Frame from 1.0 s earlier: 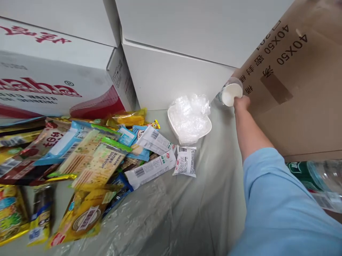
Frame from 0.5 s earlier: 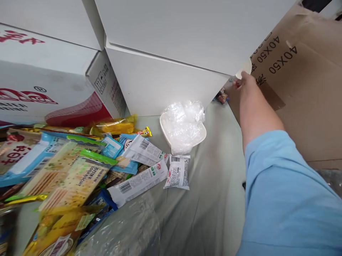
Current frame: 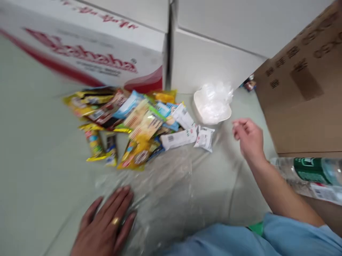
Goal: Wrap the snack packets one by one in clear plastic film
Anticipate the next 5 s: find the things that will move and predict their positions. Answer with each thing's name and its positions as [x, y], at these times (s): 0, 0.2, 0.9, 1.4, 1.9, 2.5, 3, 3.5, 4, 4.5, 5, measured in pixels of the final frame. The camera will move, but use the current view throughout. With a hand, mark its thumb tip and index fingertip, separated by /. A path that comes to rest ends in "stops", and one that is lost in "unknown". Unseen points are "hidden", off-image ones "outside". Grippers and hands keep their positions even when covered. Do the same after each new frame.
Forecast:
clear plastic film sheet: [152, 200] [149, 216] [160, 229] [146, 237] [144, 237] [143, 231] [139, 236] [136, 233] stops
pair of long white snack packets: [181, 129] [181, 129] [181, 129] [181, 133] [191, 117] [200, 123] [149, 210] [148, 210] [142, 214] [138, 216] [143, 214]
right hand: [234, 126]/[232, 126] [176, 208]/[167, 194] outside/[129, 252] [175, 167]/[171, 152] [191, 126]/[192, 120] [182, 152]/[189, 138] [154, 231]/[144, 205] [153, 233]/[149, 203] [148, 239]/[145, 206] [138, 239]/[134, 210] [143, 235]/[137, 208]

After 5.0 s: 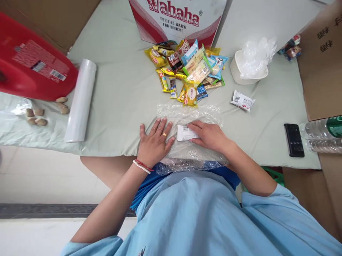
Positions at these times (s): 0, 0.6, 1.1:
left hand: [174, 137]/[174, 122] [172, 138]/[171, 122] [166, 165]/[171, 155]
right hand: [193, 140]/[188, 126] [194, 140]/[188, 127] [215, 164]/[209, 152]

